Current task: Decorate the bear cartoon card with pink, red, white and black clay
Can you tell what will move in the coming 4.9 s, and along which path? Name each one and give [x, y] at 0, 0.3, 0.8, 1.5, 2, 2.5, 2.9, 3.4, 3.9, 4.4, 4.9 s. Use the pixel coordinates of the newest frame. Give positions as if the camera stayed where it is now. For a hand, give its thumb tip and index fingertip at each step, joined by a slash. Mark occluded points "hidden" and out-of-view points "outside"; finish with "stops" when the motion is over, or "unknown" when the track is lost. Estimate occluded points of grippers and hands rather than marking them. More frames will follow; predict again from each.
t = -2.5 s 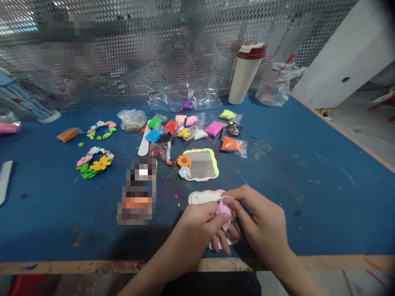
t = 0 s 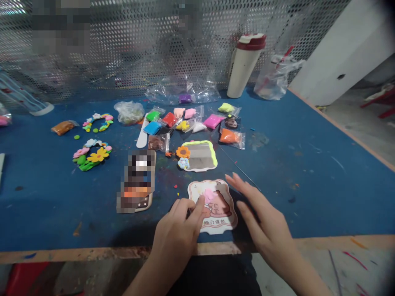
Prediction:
pink clay lump: [210, 196] [209, 197] [207, 196] [205, 197] [221, 194] [204, 189] [205, 190] [206, 191] [199, 184] [210, 188] [210, 193]
left hand: [200, 213]/[205, 198] [199, 212]/[203, 200] [197, 203]/[201, 193] [197, 203]/[199, 187] [220, 201]/[223, 201] [215, 188]/[220, 193] [215, 190]/[226, 184] [213, 187]/[220, 194] [201, 179]/[208, 192] [215, 187]/[218, 180] [216, 188]/[217, 206]
right hand: [238, 203]/[227, 183] [231, 216]/[218, 198] [217, 204]/[209, 186] [210, 201]/[204, 195] [223, 193]/[226, 172] [236, 198]/[240, 174] [239, 195]/[239, 177] [239, 194]/[237, 179] [234, 193]/[226, 179] stops

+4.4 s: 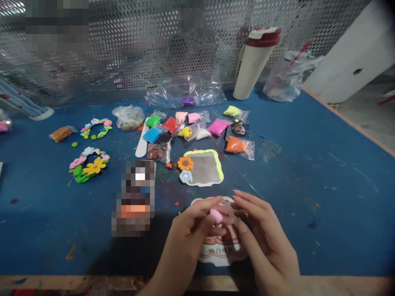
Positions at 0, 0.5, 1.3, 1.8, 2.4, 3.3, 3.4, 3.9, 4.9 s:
pink clay lump: [215, 216] [216, 225] [210, 241] [214, 220] [217, 232] [204, 219] [212, 227] [231, 216] [221, 216]
left hand: [221, 216]/[225, 205] [223, 219]/[225, 242] [237, 252]/[217, 255] [221, 221]/[221, 200] [234, 240]/[231, 239] [211, 207]/[224, 203] [214, 209]/[224, 200] [223, 227]/[221, 200] [222, 227]/[218, 203]
right hand: [240, 222]/[233, 204] [241, 221]/[233, 208] [242, 222]/[234, 210] [242, 221]/[234, 209] [242, 221]/[236, 210] [228, 230]/[225, 216] [218, 231]/[216, 219] [230, 213]/[215, 210] [229, 227]/[220, 214]

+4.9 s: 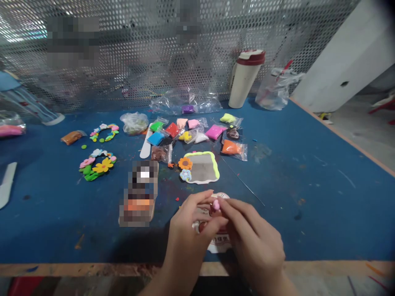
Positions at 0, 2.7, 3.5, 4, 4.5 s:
pink clay lump: [216, 205] hidden hidden hidden [218, 225]
left hand: [217, 213]/[214, 194] [240, 196]/[236, 182] [209, 178]/[224, 168] [205, 184]/[219, 166] [184, 177]/[206, 172]
right hand: [223, 214]/[215, 202] [197, 250]/[201, 198] [201, 272]/[189, 219] [203, 284]/[180, 233] [212, 227]/[215, 208]

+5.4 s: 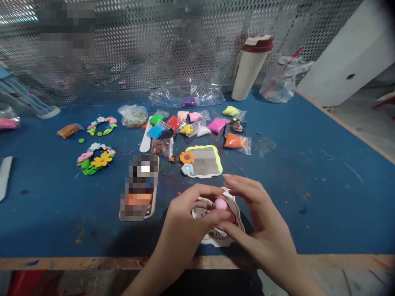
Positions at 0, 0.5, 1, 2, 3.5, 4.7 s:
left hand: [226, 207]/[223, 196] [222, 204]/[225, 204] [227, 214]/[223, 200] [230, 233]/[212, 194] [221, 225]/[222, 202] [217, 224]/[219, 199]
right hand: [221, 215]/[225, 185] [233, 204]/[230, 186] [242, 202]/[230, 196] [229, 221]/[214, 200] [235, 217]/[222, 196] [235, 218]/[222, 197]

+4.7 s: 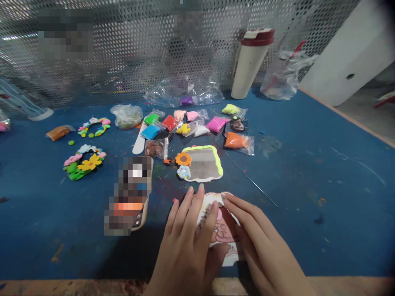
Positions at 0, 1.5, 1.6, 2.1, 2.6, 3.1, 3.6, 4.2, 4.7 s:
pink clay lump: [218, 214] [216, 214] [216, 215] [216, 215] [219, 222] [222, 229] [225, 247] hidden hidden
bear cartoon card: [220, 228] [220, 228] [220, 228] [220, 228] [230, 265] [221, 244] [215, 239] [211, 241] [211, 241]
left hand: [217, 238]/[219, 208] [218, 230]/[215, 202] [218, 230]/[215, 202] [219, 224]/[219, 213] [226, 240]/[224, 232] [242, 266]/[218, 208] [226, 254]/[205, 213] [225, 268]/[207, 217] [232, 273]/[206, 216]
right hand: [238, 230]/[222, 205] [231, 215]/[219, 199] [231, 215]/[219, 199] [234, 216]/[220, 200] [235, 217]/[221, 197] [237, 230]/[218, 210] [248, 246]/[222, 246] [242, 255]/[221, 224] [224, 250]/[208, 217]

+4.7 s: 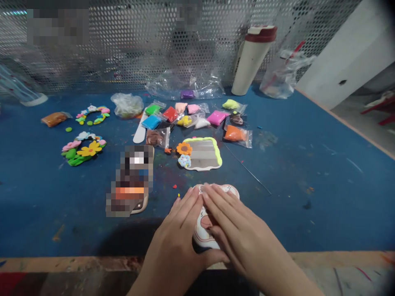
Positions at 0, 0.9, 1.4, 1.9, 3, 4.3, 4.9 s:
left hand: [230, 250]/[207, 199] [229, 250]/[205, 203] [233, 253]/[204, 202] [228, 247]/[203, 201] [228, 249]/[203, 202] [231, 254]/[203, 205] [231, 260]/[203, 204]
right hand: [223, 231]/[209, 201] [232, 224]/[218, 198] [221, 225]/[205, 199] [231, 223]/[215, 197] [232, 219]/[215, 194] [220, 221]/[203, 196] [231, 223]/[216, 192]

